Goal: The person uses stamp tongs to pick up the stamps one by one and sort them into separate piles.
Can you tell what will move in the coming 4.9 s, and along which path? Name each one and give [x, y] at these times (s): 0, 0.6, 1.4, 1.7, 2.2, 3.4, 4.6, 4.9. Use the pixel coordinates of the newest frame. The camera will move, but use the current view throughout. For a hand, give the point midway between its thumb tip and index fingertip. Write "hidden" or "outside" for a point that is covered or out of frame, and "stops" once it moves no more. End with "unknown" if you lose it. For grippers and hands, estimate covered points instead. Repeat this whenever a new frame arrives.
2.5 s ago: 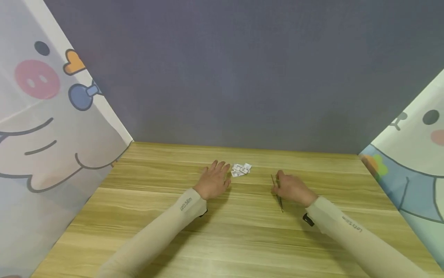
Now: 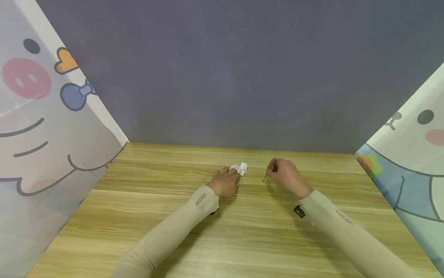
metal stamp tongs: [270, 170] [263, 159] [257, 156] [254, 158] [259, 153] [287, 151] [294, 157] [286, 155]
small white stamp: [243, 167] [243, 167] [243, 167] [242, 167] [246, 164] [268, 163] [279, 172] [279, 172]
right hand: [271, 173] [258, 163] [252, 159] [250, 160] [254, 156] [281, 155] [290, 160] [281, 160]

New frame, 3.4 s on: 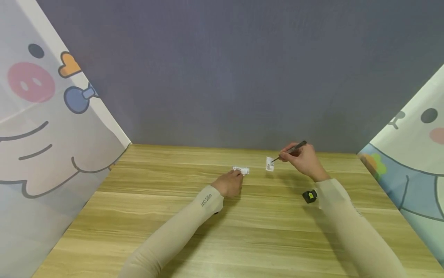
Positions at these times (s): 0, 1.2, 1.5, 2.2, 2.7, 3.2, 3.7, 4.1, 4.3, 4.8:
metal stamp tongs: [289, 151] [296, 157] [288, 156] [263, 158] [257, 159] [257, 159] [257, 159] [257, 161] [257, 161] [272, 150]
small white stamp: [270, 164] [282, 173] stops
small white stamp: [245, 171] [245, 171] [245, 171] [245, 171] [245, 171] [245, 171] [245, 171] [245, 171] [244, 170] [252, 163]
right hand: [283, 155] [292, 161] [283, 160] [258, 163] [252, 163] [253, 163] [253, 164] [251, 166] [251, 165] [266, 156]

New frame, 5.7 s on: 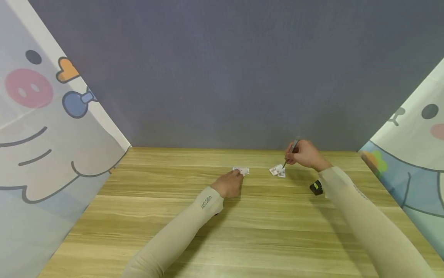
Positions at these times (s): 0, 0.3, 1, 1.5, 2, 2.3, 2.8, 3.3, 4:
metal stamp tongs: [291, 152] [291, 154] [284, 154] [262, 161] [256, 161] [254, 161] [260, 152] [261, 149] [249, 152]
small white stamp: hidden hidden [243, 170] [243, 170] [243, 170] [242, 170] [245, 163] [245, 157] [234, 162]
left hand: [240, 187] [238, 192] [241, 186] [242, 185] [243, 185] [242, 185] [241, 187] [237, 186] [223, 176]
right hand: [289, 157] [289, 160] [280, 159] [258, 166] [251, 166] [249, 165] [255, 155] [255, 151] [243, 155]

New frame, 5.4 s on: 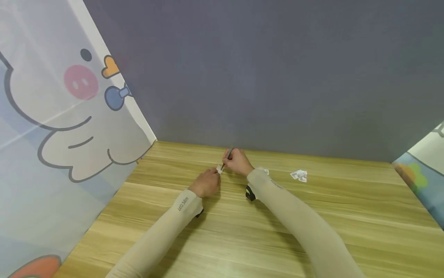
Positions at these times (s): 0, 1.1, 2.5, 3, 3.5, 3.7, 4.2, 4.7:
metal stamp tongs: [228, 158] [273, 156] [271, 159] [272, 156] [276, 151] [274, 151] [261, 153] [244, 155]
small white stamp: hidden [257, 172] [257, 172] [258, 168] [260, 164] [259, 163] [247, 166] [230, 168]
left hand: [218, 183] [231, 178] [251, 185] [251, 185] [250, 183] [246, 182] [230, 176] [216, 173]
right hand: [222, 162] [269, 160] [267, 163] [268, 159] [271, 154] [269, 154] [256, 157] [238, 158]

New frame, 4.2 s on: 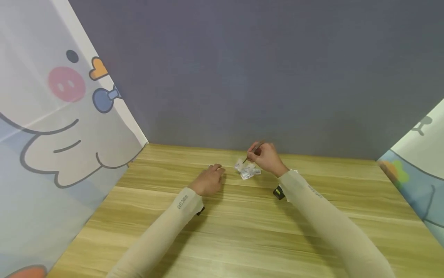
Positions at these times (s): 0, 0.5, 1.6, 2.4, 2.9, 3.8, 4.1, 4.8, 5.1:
metal stamp tongs: [253, 152] [236, 154] [222, 157] [254, 149] [265, 153] [265, 155] [263, 155] [264, 148] [258, 149]
small white stamp: [239, 165] [222, 167] [211, 170] stops
small white stamp: hidden hidden hidden [250, 169] [250, 169] [250, 169] [250, 169] [249, 162] [242, 162]
left hand: [223, 175] [209, 174] [210, 183] [210, 182] [213, 178] [245, 184] [246, 184] [241, 181] [231, 176]
right hand: [248, 156] [230, 157] [217, 161] [250, 153] [262, 155] [261, 158] [259, 158] [259, 151] [252, 152]

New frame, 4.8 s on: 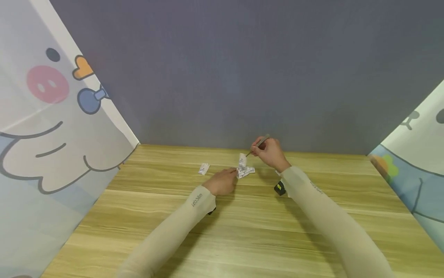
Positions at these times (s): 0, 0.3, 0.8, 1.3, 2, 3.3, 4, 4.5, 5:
metal stamp tongs: [257, 146] [251, 146] [234, 151] [221, 154] [215, 157] [251, 154] [256, 158] stops
small white stamp: [242, 160] [236, 161] [219, 167] [206, 169] stops
left hand: [235, 180] [225, 175] [211, 175] [200, 177] [204, 183] [218, 180] [239, 180] [242, 183] [242, 185]
right hand: [252, 149] [246, 150] [228, 154] [215, 157] [210, 160] [247, 158] [253, 163] stops

